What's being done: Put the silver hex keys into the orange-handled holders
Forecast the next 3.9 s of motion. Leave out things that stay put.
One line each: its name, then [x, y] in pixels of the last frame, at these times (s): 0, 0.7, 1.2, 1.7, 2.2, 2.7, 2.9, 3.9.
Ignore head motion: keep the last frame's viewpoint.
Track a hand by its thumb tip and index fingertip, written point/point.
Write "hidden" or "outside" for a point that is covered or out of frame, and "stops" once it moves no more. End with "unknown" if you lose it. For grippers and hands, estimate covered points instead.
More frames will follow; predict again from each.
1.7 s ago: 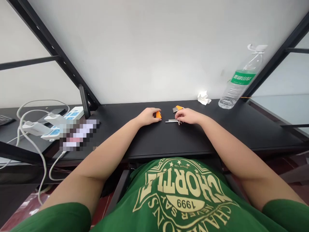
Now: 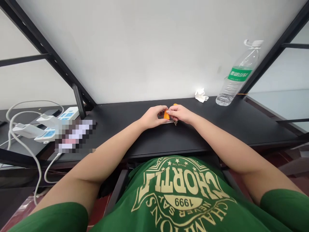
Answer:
orange hex key holder: [167, 115] [158, 113] stops
left hand: [168, 120]/[168, 114] [161, 118]/[158, 112] stops
right hand: [165, 112]/[170, 117] [169, 106]/[174, 112] [174, 115]/[178, 120] [178, 116]/[175, 117] [179, 118]/[179, 119] [180, 116]/[179, 118] [180, 116]/[179, 117] [183, 116]/[182, 116]

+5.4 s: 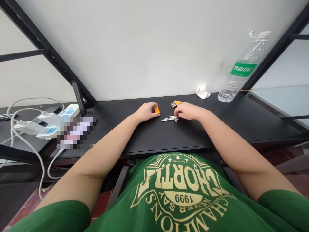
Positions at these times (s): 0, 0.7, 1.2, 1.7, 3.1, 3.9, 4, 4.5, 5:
large silver hex key: [168, 120] [168, 120] [166, 120] [165, 123] [161, 111] [161, 112] [162, 112] [165, 113] [165, 113]
large silver hex key: hidden hidden hidden hidden [167, 118] [168, 108] stops
left hand: [160, 116]/[157, 109] [159, 116]/[157, 109] [159, 116]/[157, 109] [157, 116]/[158, 107] [160, 113]/[161, 101] [159, 113]/[161, 101] [160, 113]/[161, 102] [163, 114]/[164, 102] [164, 114]/[165, 103]
right hand: [179, 115]/[177, 118] [181, 117]/[181, 118] [173, 121]/[174, 119] [174, 124]/[173, 124] [175, 121]/[174, 122] [175, 108]/[173, 110] [174, 108]/[173, 110] [173, 109]/[172, 110] [173, 111]/[172, 110]

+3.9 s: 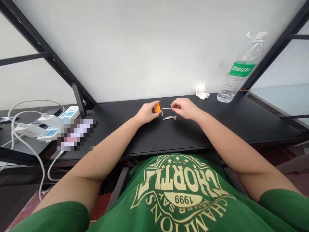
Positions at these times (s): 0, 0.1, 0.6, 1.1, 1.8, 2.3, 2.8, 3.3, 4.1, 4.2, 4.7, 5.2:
orange hex key holder: [157, 108] [158, 109] [161, 109] [162, 110] [164, 110] [165, 108] [160, 110] [159, 110] [163, 112] [162, 112] [165, 114] [161, 112]
large silver hex key: [161, 113] [162, 113] [164, 113] [165, 114] [168, 115] [166, 114] [164, 113] [163, 114] [166, 116] stops
medium silver hex key: hidden hidden hidden hidden hidden hidden [168, 118] [168, 118] [169, 111] [169, 110] [166, 114] hidden
left hand: [159, 113]/[160, 102] [159, 114]/[161, 103] [163, 114]/[164, 102] [164, 115]/[164, 104] [166, 116]/[168, 110] [166, 115]/[167, 104] [162, 116]/[161, 109] [161, 116]/[159, 111] [164, 118]/[163, 114] [163, 117]/[163, 113] [165, 119]/[165, 115] [163, 117]/[163, 111]
right hand: [174, 109]/[173, 110] [174, 109]/[172, 111] [173, 110]/[171, 111] [172, 111]/[172, 111] [167, 113]/[169, 109] [164, 112]/[169, 114] [175, 118]/[174, 119] [176, 122]/[175, 121] [173, 110]/[169, 113] [174, 108]/[171, 111] [170, 113]/[166, 113] [176, 117]/[174, 119]

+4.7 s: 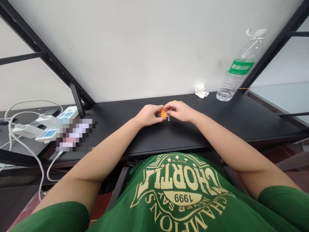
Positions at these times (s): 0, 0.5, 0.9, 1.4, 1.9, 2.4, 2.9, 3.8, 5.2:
orange hex key holder: [164, 113] [160, 111] [160, 111] [161, 112] [161, 111] [161, 111] [162, 112] [158, 110] [160, 112]
medium silver hex key: hidden hidden [170, 116] [167, 108] [168, 107] [166, 108] [163, 110] hidden hidden
thin silver hex key: hidden hidden hidden [171, 116] [171, 116] [171, 116] [170, 114] [169, 110] [166, 108]
left hand: [164, 118]/[164, 114] [162, 116]/[162, 110] [161, 117]/[162, 110] [162, 117]/[162, 111] [162, 117]/[163, 111] [162, 117]/[161, 111] [164, 118]/[163, 114] [159, 116]/[158, 111] [161, 117]/[163, 109]
right hand: [169, 112]/[165, 112] [175, 116]/[174, 118] [176, 121]/[176, 119] [173, 108]/[171, 109] [174, 107]/[171, 109] [173, 106]/[171, 109] [168, 110]/[163, 111] [175, 113]/[174, 115] [172, 107]/[169, 111]

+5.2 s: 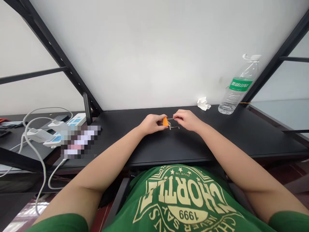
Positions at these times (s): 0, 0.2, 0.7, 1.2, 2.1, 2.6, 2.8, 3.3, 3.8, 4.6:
small silver hex key: hidden hidden hidden [174, 127] [172, 120] [171, 120] [172, 120] [171, 120] stops
right hand: [177, 118]/[174, 122] [176, 119]/[172, 122] [171, 121]/[173, 118] [177, 126]/[177, 128] [178, 125]/[177, 125] [177, 124]/[176, 125] [177, 124]/[176, 125] [176, 125]/[168, 122] [176, 120]/[171, 122] [170, 121]/[171, 120]

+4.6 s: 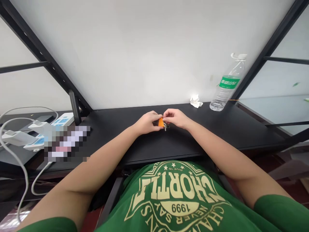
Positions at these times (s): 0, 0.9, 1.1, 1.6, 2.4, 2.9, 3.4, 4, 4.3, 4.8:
tiny silver hex key: [168, 125] [169, 124] [168, 119] [164, 118] [164, 119] [164, 119] hidden hidden hidden hidden
left hand: [162, 128]/[164, 122] [158, 126]/[160, 118] [159, 127]/[160, 119] [160, 127]/[162, 120] [161, 129]/[164, 120] [164, 129]/[168, 120] [165, 127]/[166, 119] [162, 126]/[162, 119] [163, 125]/[163, 117] [159, 124]/[160, 116]
right hand: [163, 120]/[164, 119] [174, 129]/[174, 127] [173, 124]/[173, 123] [168, 120]/[167, 122] [169, 118]/[166, 122] [162, 118]/[168, 116] [163, 115]/[166, 119] [164, 128]/[162, 122] [165, 118]/[166, 121] [169, 113]/[171, 116]

